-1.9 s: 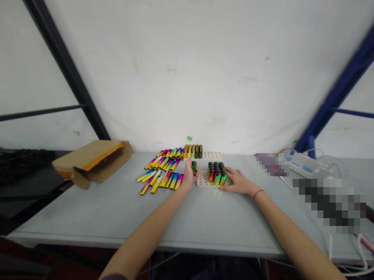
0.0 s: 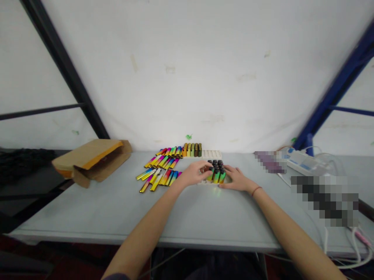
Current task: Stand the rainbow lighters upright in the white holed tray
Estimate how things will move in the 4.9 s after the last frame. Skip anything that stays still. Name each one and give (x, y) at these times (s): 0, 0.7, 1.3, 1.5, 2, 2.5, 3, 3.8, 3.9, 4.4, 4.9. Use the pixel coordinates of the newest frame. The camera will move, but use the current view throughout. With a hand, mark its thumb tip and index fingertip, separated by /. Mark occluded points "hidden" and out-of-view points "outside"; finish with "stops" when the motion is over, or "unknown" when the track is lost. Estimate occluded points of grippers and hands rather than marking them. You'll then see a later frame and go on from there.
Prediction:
magenta and gold lighter: hidden hidden (186, 171) (189, 162) (194, 160) (192, 164) (190, 163) (192, 161) (195, 163) (204, 165) (204, 166)
blue and gold lighter: (173, 178) (173, 178) (173, 178) (173, 178) (173, 178) (173, 178) (173, 178) (173, 178) (173, 178) (173, 178) (179, 173)
left hand: (213, 172)/(213, 169) (202, 165)/(200, 165) (190, 169)/(186, 172) (189, 159)/(190, 162) (193, 150)/(197, 158) (190, 154)/(194, 165) (188, 157)/(191, 165) (190, 153)/(195, 161) (196, 155)/(197, 158) (204, 163)/(206, 160) (193, 167)/(192, 160)

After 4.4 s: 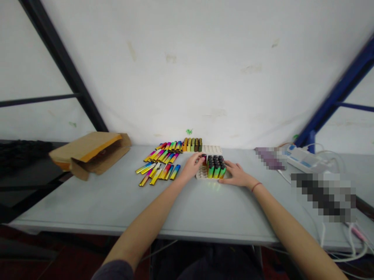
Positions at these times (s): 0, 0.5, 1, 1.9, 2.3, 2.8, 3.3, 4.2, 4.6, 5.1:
blue and gold lighter: (175, 172) (180, 167) (184, 163) (185, 156) (184, 155) (184, 156) (200, 153) (204, 162) stops
left hand: (204, 158)/(205, 155) (192, 162)/(192, 155) (187, 166)/(182, 165) (183, 147)/(186, 156) (181, 150)/(185, 156) (182, 152)/(185, 157) (200, 153)/(200, 153) (204, 164)/(205, 158) (180, 160)/(178, 160) (171, 163)/(170, 165)

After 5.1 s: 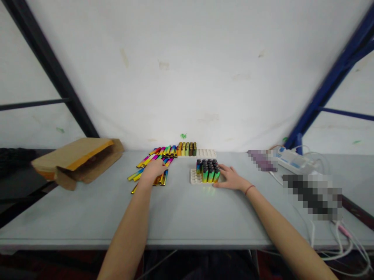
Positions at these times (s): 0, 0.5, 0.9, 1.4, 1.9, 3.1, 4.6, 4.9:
red and gold lighter: (160, 177) (178, 158) (185, 156) (185, 157) (184, 160) (178, 159) (199, 169) (199, 170)
left hand: (165, 168)/(165, 171) (186, 156)/(183, 154) (192, 156)/(189, 153) (184, 149)/(187, 154) (182, 148)/(185, 163) (173, 152)/(178, 161) (199, 170)/(199, 165) (169, 172)/(164, 168)

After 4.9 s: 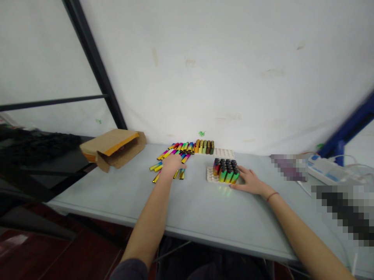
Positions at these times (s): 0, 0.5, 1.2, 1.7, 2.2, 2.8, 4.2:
blue and gold lighter: (182, 173) (196, 161) (202, 157) (199, 157) (200, 156) (196, 155) (211, 159)
left hand: (186, 167)/(181, 162) (198, 165)/(196, 165) (203, 150)/(204, 159) (199, 150)/(200, 158) (200, 146)/(200, 150) (193, 148)/(196, 157) (212, 160)/(212, 156)

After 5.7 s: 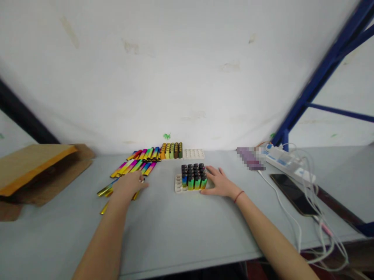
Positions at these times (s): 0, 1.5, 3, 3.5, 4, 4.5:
silver and gold lighter: (140, 184) (158, 169) (184, 182) stops
silver and gold lighter: (125, 200) (125, 200) (125, 200) (125, 200) (125, 200) (133, 191)
left hand: (146, 184)/(141, 183) (156, 163)/(160, 171) (184, 187)/(188, 178) (185, 187)/(188, 175) (136, 193)/(134, 191) (134, 191)/(134, 188)

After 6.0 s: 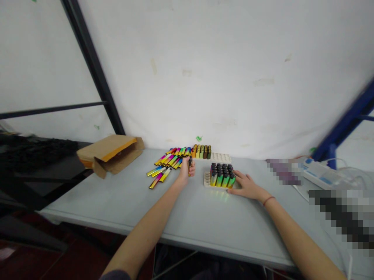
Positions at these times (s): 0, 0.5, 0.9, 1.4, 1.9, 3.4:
silver and gold lighter: (191, 162) (194, 168) (193, 165) (195, 167) (203, 164) (208, 170)
silver and gold lighter: (165, 176) (165, 176) (165, 176) (165, 176) (165, 176) (202, 171)
left hand: (190, 155)/(191, 165) (194, 157)/(196, 166) (193, 160)/(194, 165) (195, 161)/(196, 167) (205, 162)/(206, 162) (202, 159)/(199, 161)

